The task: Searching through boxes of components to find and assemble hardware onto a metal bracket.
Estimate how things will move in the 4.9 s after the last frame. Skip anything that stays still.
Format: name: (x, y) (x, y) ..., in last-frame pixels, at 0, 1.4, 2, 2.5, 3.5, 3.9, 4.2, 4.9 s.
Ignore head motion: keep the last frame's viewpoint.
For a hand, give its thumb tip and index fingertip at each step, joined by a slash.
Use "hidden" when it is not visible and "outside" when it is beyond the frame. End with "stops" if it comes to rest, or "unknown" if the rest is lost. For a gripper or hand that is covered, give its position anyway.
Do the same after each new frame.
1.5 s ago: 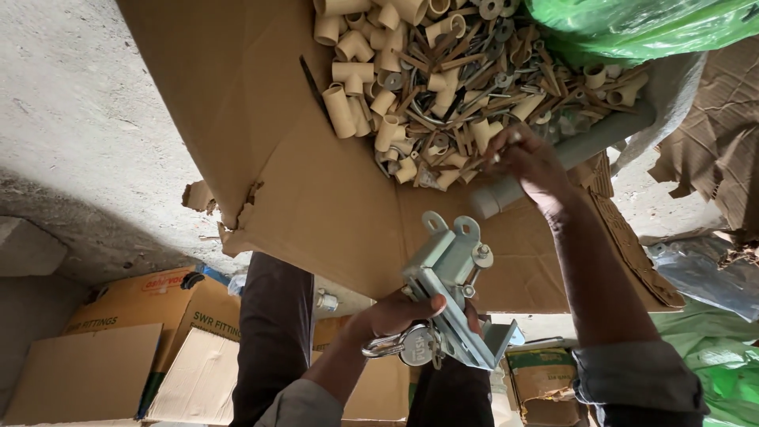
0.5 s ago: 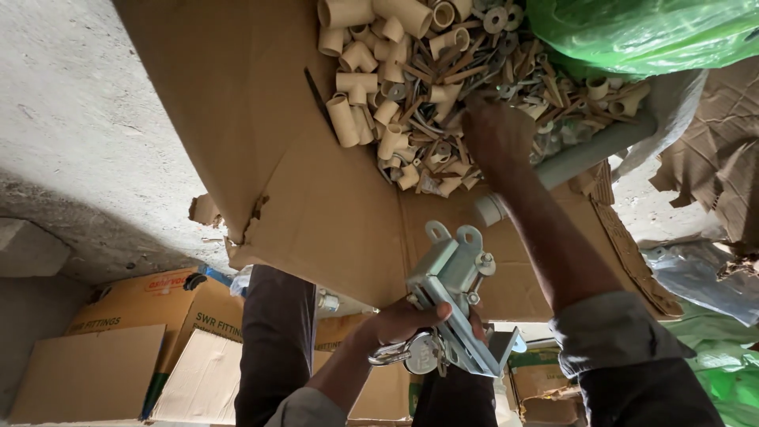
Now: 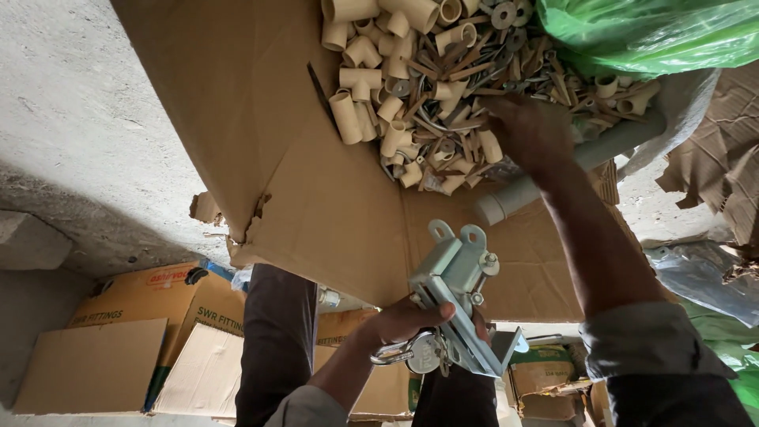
metal bracket with chrome push fitting: (457, 311) (457, 314) (456, 314) (454, 315) (456, 317) (453, 317) (448, 318) (395, 363)
steel U-bolt: hidden (556, 92) (555, 90) (554, 82) hidden hidden hidden (518, 295)
left hand: (451, 308)/(476, 311) (452, 312)/(480, 310) (451, 312)/(480, 316) (450, 312)/(480, 313) (452, 314)/(482, 314) (451, 315)/(480, 311) (447, 316)/(474, 317) (395, 356)/(420, 345)
right hand: (483, 123)/(482, 109) (547, 80)/(555, 73) (548, 77)/(555, 67) (550, 70)/(556, 73) (563, 75)/(566, 83) (550, 65)/(556, 53) (562, 104)/(570, 100) (521, 295)/(504, 298)

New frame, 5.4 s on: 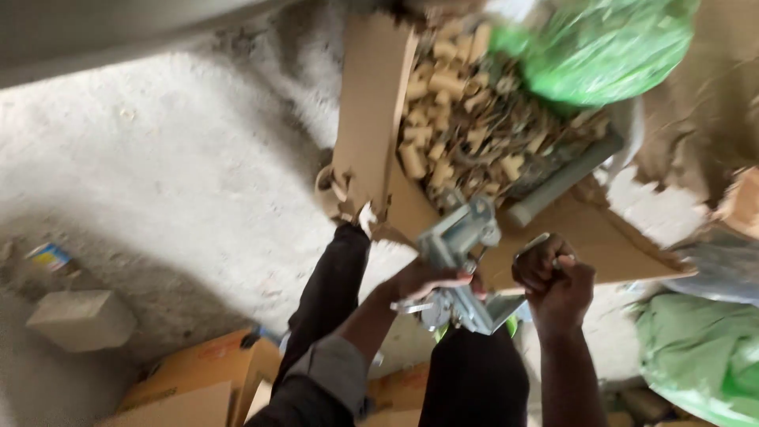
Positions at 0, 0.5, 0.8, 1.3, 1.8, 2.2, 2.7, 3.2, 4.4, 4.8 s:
metal bracket with chrome push fitting: (459, 279) (481, 279) (464, 253) (486, 243) (485, 253) (490, 245) stops
steel U-bolt: (540, 248) (554, 256) (561, 252) (573, 246) (608, 243) (561, 247) (552, 253) (554, 261) (539, 254) (524, 241)
left hand: (465, 263)/(476, 260) (478, 258)/(487, 254) (461, 230)/(470, 221) (478, 210)/(494, 215) (492, 227)/(500, 227) (501, 228)/(507, 223) (504, 231)/(506, 226) (502, 240)/(498, 244) (504, 240)/(501, 240) (508, 239)/(509, 233)
right hand: (570, 252)/(554, 263) (602, 269)/(572, 263) (566, 263)/(557, 257) (571, 250)/(566, 237) (635, 253)/(596, 243) (564, 247)/(531, 234) (562, 254)/(529, 255) (550, 263)/(532, 248) (559, 258)/(549, 238) (546, 248)/(537, 234)

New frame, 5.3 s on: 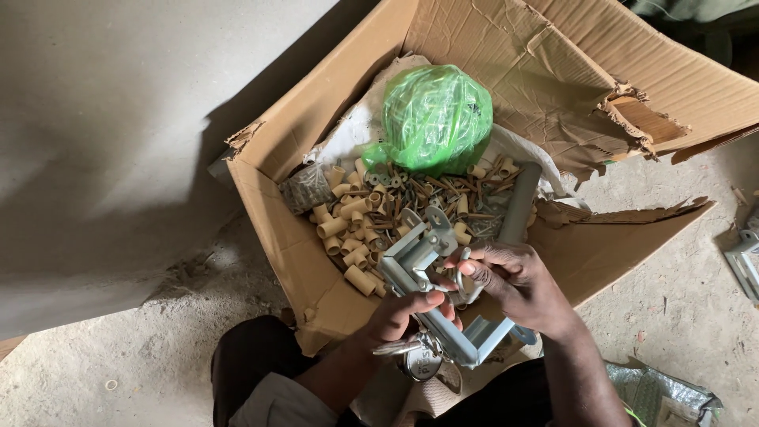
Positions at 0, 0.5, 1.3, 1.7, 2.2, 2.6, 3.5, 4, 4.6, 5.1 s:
steel U-bolt: (461, 276) (469, 294) (438, 307) (432, 297) stops
left hand: (433, 294)/(452, 291) (431, 284)/(448, 286) (443, 301)/(455, 292) (441, 296)/(453, 290) (442, 298)/(458, 277) (442, 302)/(454, 289) (440, 297)/(456, 276) (442, 299)/(451, 295) (441, 299)/(457, 275) (443, 300)/(452, 292)
right hand: (468, 274)/(456, 263) (470, 274)/(458, 273) (450, 285)/(432, 266) (467, 262)/(442, 267) (472, 266)/(446, 269) (476, 265)/(460, 271) (469, 271)/(446, 271) (469, 272)/(438, 266) (466, 268)/(441, 271) (462, 274)/(442, 276)

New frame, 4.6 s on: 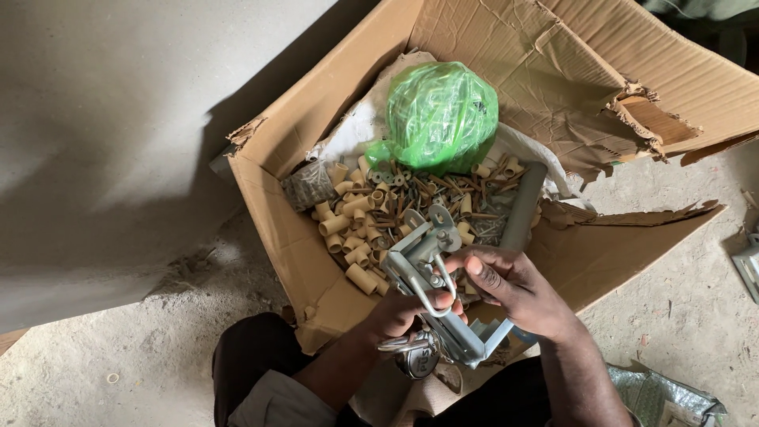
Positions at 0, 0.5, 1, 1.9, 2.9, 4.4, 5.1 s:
steel U-bolt: (434, 294) (437, 293) (440, 294) (466, 302) (458, 301) stops
left hand: (444, 297)/(461, 273) (446, 298)/(456, 290) (449, 301)/(456, 292) (444, 297)/(461, 289) (442, 297)/(451, 281) (435, 293)/(447, 287) (438, 293)/(447, 281)
right hand: (470, 266)/(445, 268) (466, 272)/(445, 273) (489, 270)/(472, 273) (462, 290)/(450, 281) (486, 284)/(478, 272) (515, 252)/(505, 236) (495, 294)/(483, 272)

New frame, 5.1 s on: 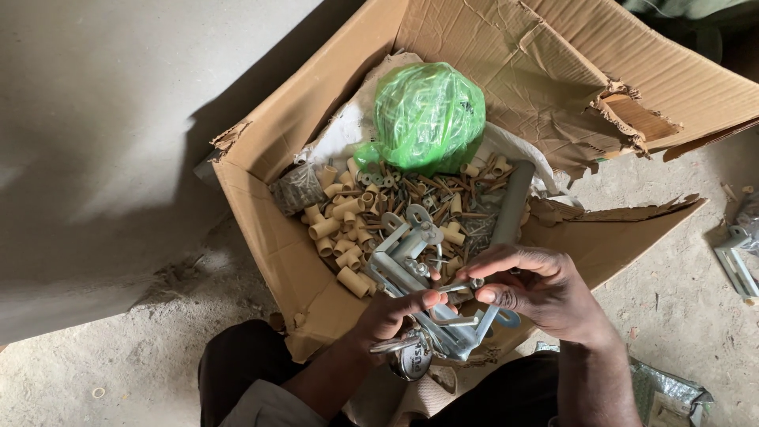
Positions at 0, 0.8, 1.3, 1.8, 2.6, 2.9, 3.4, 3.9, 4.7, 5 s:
steel U-bolt: (448, 302) (452, 305) (451, 304) (452, 304) (454, 314) (454, 311) (452, 309) (454, 311) stops
left hand: (430, 296)/(439, 283) (432, 301)/(439, 281) (432, 300)/(440, 281) (432, 301)/(441, 285) (433, 306)/(443, 286) stops
right hand: (486, 295)/(474, 273) (483, 301)/(477, 278) (484, 296)/(470, 274) (483, 299)/(476, 278) (487, 308)/(482, 281) (482, 306)/(486, 283) (481, 304)/(482, 276) (478, 305)/(476, 274) (474, 303)/(490, 280) (474, 312)/(482, 270)

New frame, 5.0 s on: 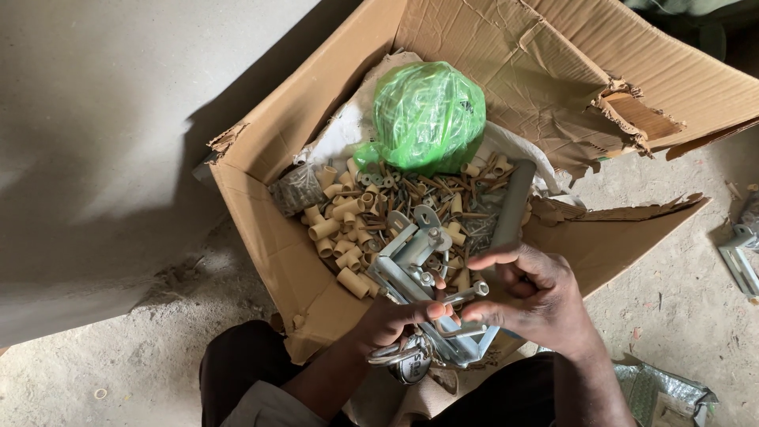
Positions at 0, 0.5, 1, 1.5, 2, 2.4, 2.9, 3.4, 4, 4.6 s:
steel U-bolt: (457, 313) (457, 314) (455, 312) (455, 311) (456, 309) (455, 307) (457, 306) (450, 303) (428, 307) (452, 306)
small steel nut: (480, 288) (482, 288) (478, 285) (477, 285) (477, 283) (474, 280) (476, 279) (464, 272) (427, 268) (457, 278)
left hand: (434, 310)/(442, 285) (431, 309)/(446, 297) (432, 311)/(445, 290) (433, 309)/(444, 287) (434, 309)/(445, 289) (431, 306)/(441, 288) (431, 304)/(441, 286) (431, 303)/(442, 290) (433, 308)/(440, 296) (429, 316)/(437, 308)
right hand: (472, 313)/(480, 271) (478, 306)/(477, 279) (482, 307)/(478, 273) (484, 304)/(480, 272) (496, 281)/(487, 279) (489, 286)/(484, 271) (477, 293)/(478, 274) (481, 288)/(482, 275) (449, 283)/(432, 253) (464, 277)/(445, 270)

